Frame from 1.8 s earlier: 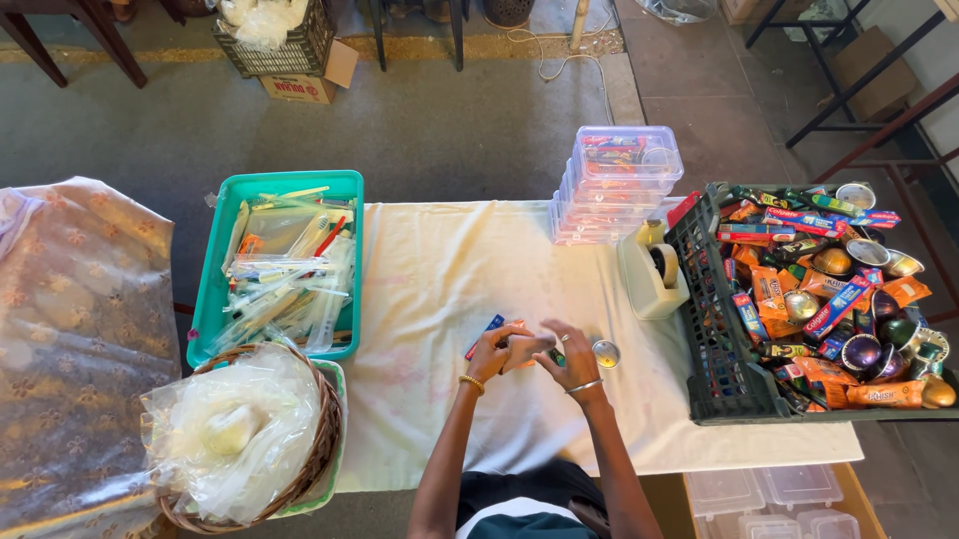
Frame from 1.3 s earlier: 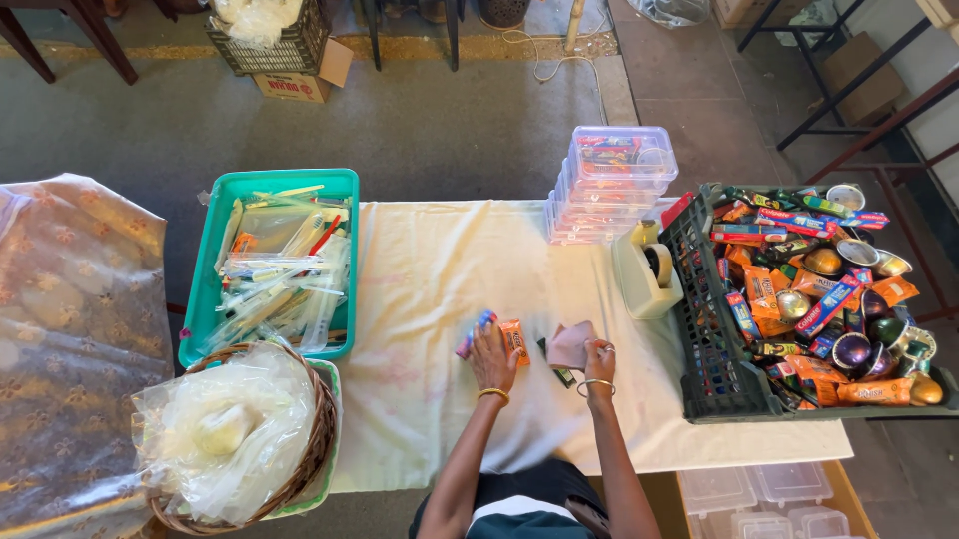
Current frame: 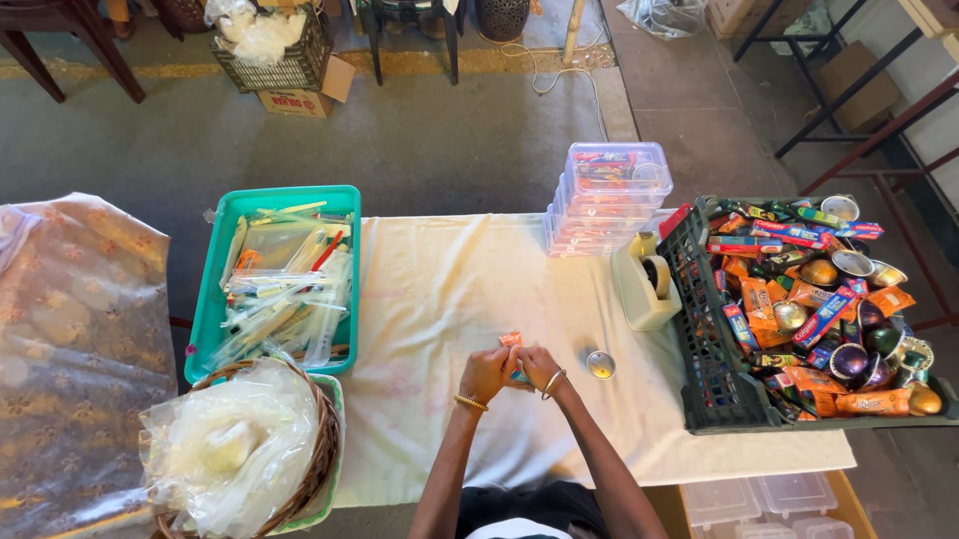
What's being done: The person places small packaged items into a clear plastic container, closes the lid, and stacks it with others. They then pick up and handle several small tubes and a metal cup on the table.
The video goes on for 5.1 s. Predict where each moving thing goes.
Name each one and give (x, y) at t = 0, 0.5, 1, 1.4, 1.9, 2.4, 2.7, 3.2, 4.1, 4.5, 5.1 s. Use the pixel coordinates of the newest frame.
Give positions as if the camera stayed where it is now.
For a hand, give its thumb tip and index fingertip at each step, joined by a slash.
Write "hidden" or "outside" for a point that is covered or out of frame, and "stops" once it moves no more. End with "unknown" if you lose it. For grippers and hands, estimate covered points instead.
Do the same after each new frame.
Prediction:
red and blue toothpaste box: (517, 377) (494, 368) (535, 357) (525, 338) (536, 333) (529, 359) (536, 358) (548, 345) (532, 356) (534, 358) (537, 336)
small pinkish-brown cloth: (524, 364) (517, 364) (546, 346) (554, 336) (530, 346) (554, 342) (547, 339) (558, 335) (545, 345) (547, 345) (533, 349)
left hand: (515, 348)/(510, 359) (477, 344)/(489, 365) (533, 360)/(522, 357) (525, 362)/(514, 342) (521, 370)/(519, 340) (513, 363)/(524, 374) (539, 373)/(533, 358) (533, 360)/(535, 368) (518, 358)/(522, 375) (519, 357)/(524, 380) (540, 364)/(524, 368)
right hand: (517, 351)/(518, 359) (509, 354)/(510, 348) (543, 327)/(535, 343) (564, 322)/(549, 317) (532, 326)/(516, 331) (565, 317)/(552, 324) (562, 316)/(543, 326) (571, 312)/(557, 320) (547, 319)/(542, 325) (556, 318)/(548, 327) (533, 327)/(526, 332)

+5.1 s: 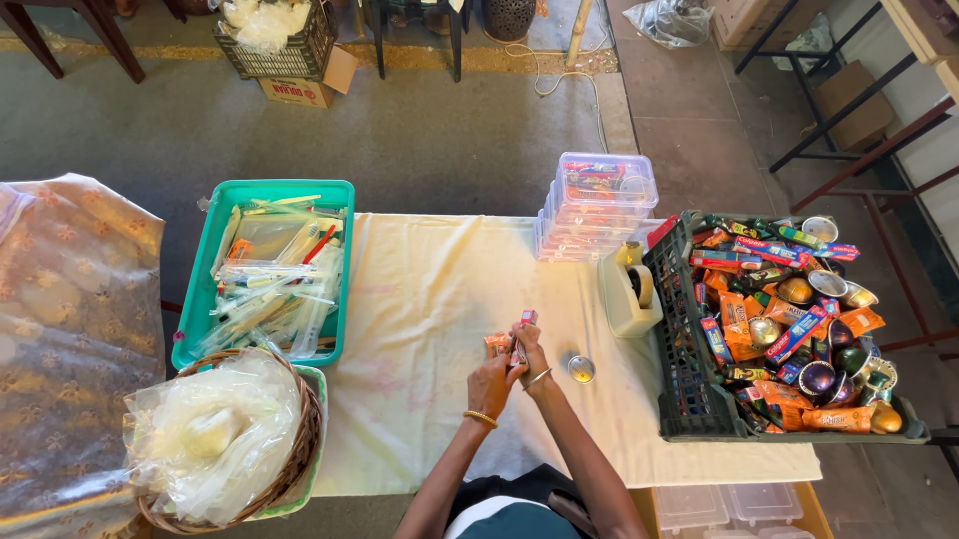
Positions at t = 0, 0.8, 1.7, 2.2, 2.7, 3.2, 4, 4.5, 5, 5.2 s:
red and blue toothpaste box: (523, 337) (497, 345) (492, 352) (505, 356) (508, 361) (533, 355) (526, 360) (524, 361) (524, 357) (511, 362)
small pinkish-brown cloth: (518, 349) (507, 357) (504, 356) (502, 365) (533, 344) (542, 347) (551, 352) (548, 358) (545, 358) (529, 358)
left hand: (525, 365)/(509, 368) (486, 340)/(483, 319) (495, 349)/(489, 342) (487, 347)/(487, 333) (487, 351)/(486, 364) (521, 372)/(508, 366) (503, 360)/(507, 376) (502, 364)/(508, 375) (503, 361)/(503, 360) (517, 372)/(507, 360)
right hand: (519, 328)/(513, 332) (493, 370)/(496, 370) (501, 366)/(510, 349) (497, 371)/(507, 346) (512, 338)/(522, 341) (577, 325)/(554, 322) (564, 321)/(558, 332) (551, 327)/(549, 335) (549, 326)/(545, 336) (538, 329)/(536, 337)

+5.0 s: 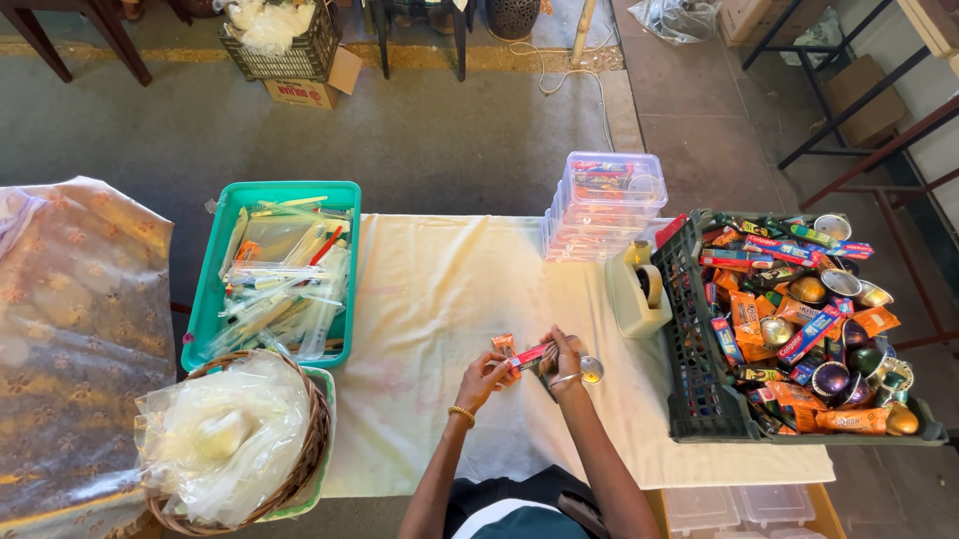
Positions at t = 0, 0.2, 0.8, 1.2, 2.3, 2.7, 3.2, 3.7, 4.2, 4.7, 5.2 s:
red and blue toothpaste box: (529, 356) (516, 361) (524, 359) (526, 352) (498, 357) (494, 355) (489, 351) (490, 348) (477, 345) (478, 360) (504, 339)
small pinkish-brown cloth: (550, 358) (534, 357) (533, 362) (544, 358) (506, 364) (505, 364) (513, 354) (508, 332) (510, 336) (502, 371) (510, 367)
left hand: (508, 360)/(508, 360) (522, 372)/(512, 360) (515, 368)/(512, 356) (518, 367)/(508, 360) (497, 357)/(498, 342) (485, 344)/(481, 341) (476, 345)/(478, 338) (473, 353)/(484, 367) (461, 341)/(459, 342) (475, 359)/(474, 352) (490, 366)/(484, 354)
right hand: (554, 326)/(550, 335) (543, 328)/(541, 336) (536, 329)/(534, 341) (550, 324)/(542, 335) (489, 382)/(505, 372) (495, 379)/(506, 351) (490, 366)/(504, 348) (506, 329)/(509, 317) (502, 323)/(497, 328) (497, 347)/(502, 368) (545, 345)/(497, 332)

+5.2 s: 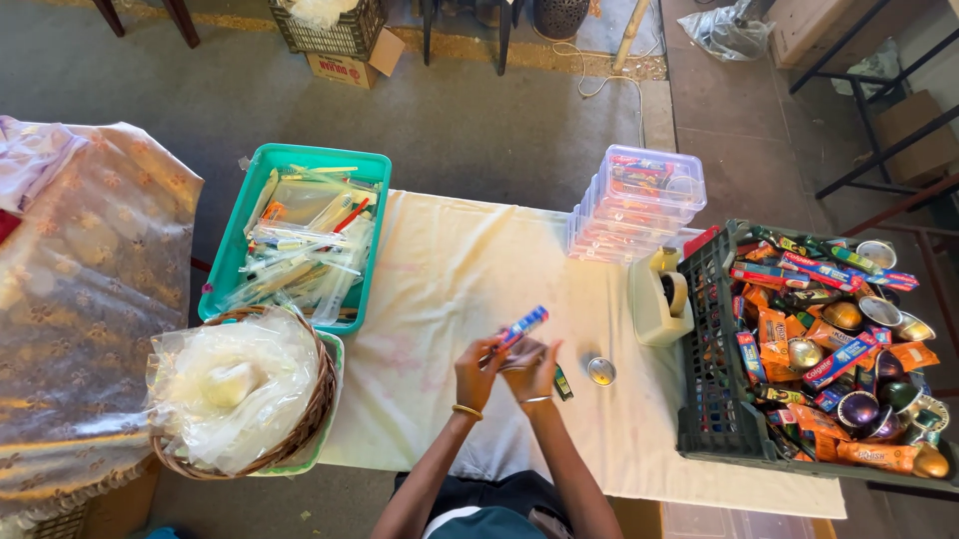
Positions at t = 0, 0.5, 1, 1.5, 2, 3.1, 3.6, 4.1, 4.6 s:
red and blue toothpaste box: (520, 328) (523, 371) (517, 367) (536, 367) (524, 346) (528, 337) (525, 336) (490, 353) (482, 354)
small pinkish-brown cloth: (523, 356) (537, 362) (541, 360) (548, 357) (510, 357) (516, 351) (517, 353) (502, 359) (497, 362)
left hand: (503, 354)/(499, 341) (516, 390)/(512, 381) (496, 364)/(498, 377) (513, 380)/(522, 368) (496, 370)/(503, 352) (510, 374)/(504, 358) (501, 358)/(496, 365) (487, 351)/(486, 337) (476, 348)/(471, 344)
right hand: (561, 339)/(514, 321) (555, 328)/(543, 346) (555, 325)/(548, 348) (570, 334)/(554, 347) (519, 333)/(498, 341) (525, 330)/(511, 338) (516, 334)/(511, 343) (486, 369)/(502, 353) (484, 367)/(504, 361)

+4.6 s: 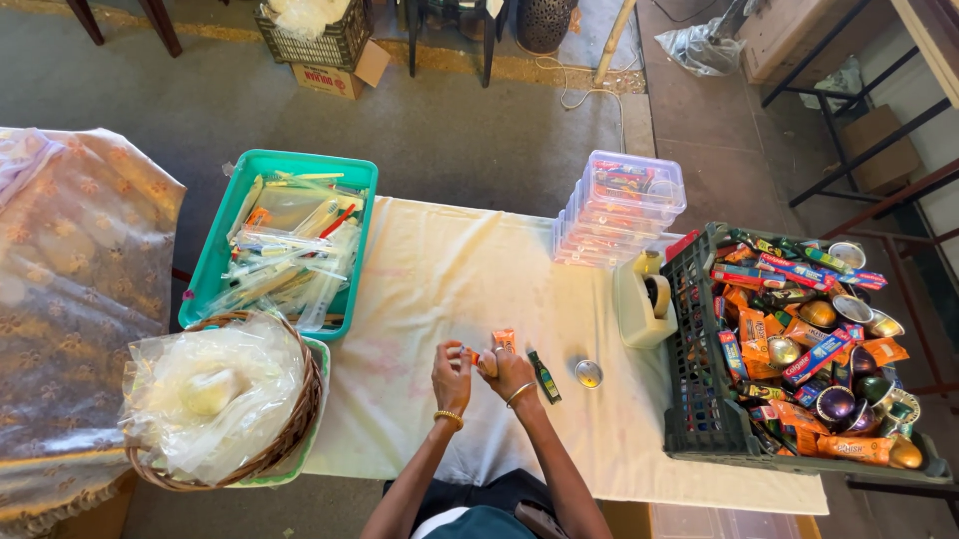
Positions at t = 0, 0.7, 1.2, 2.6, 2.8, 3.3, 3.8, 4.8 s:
red and blue toothpaste box: (474, 356) (493, 365) (487, 360) (462, 345) (473, 343) (522, 376) (510, 365) (441, 336)
small pinkish-brown cloth: (489, 364) (522, 353) (506, 378) (508, 356) (496, 346) (532, 360) (532, 363) (491, 342)
left hand: (468, 350)/(463, 346) (474, 352)/(471, 375) (480, 358)/(474, 345) (468, 350)/(469, 349) (481, 353)/(471, 342) (514, 395)/(512, 368) (491, 358)/(497, 377) (458, 378)/(433, 350)
right hand: (475, 369)/(495, 363) (507, 337)/(514, 343) (505, 345)/(504, 377) (510, 338)/(509, 340) (531, 336)/(499, 333) (543, 334)/(535, 338) (543, 335)/(532, 342) (485, 356)/(506, 328)

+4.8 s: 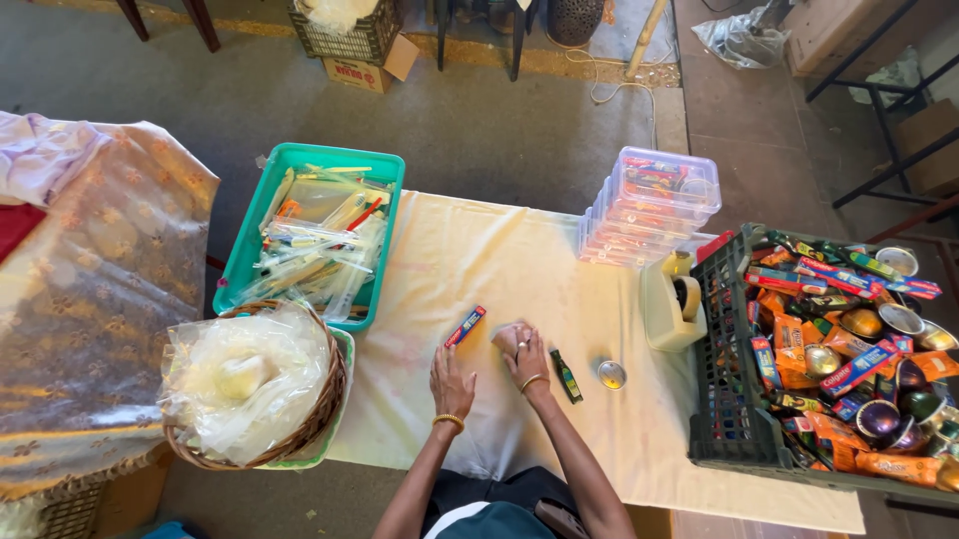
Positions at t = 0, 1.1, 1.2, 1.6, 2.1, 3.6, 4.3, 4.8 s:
small pinkish-brown cloth: (508, 337) (508, 327) (513, 327) (503, 331) (519, 336) (501, 338) (520, 351) (489, 347)
small orange tube: hidden hidden (497, 361) (489, 325) (500, 354) hidden (503, 373) (499, 357)
left hand: (474, 372)/(450, 343) (480, 326)/(519, 318) (485, 330)/(519, 325) (444, 313)/(492, 304) (461, 321)/(513, 323) (451, 329)/(506, 323) (503, 341)/(517, 357) (472, 325)/(510, 332)
right hand: (502, 352)/(524, 324) (488, 367)/(498, 328) (499, 350)/(504, 321) (499, 353)/(497, 331) (514, 342)/(512, 324) (500, 352)/(500, 328) (526, 337)/(525, 342) (487, 361)/(485, 336)

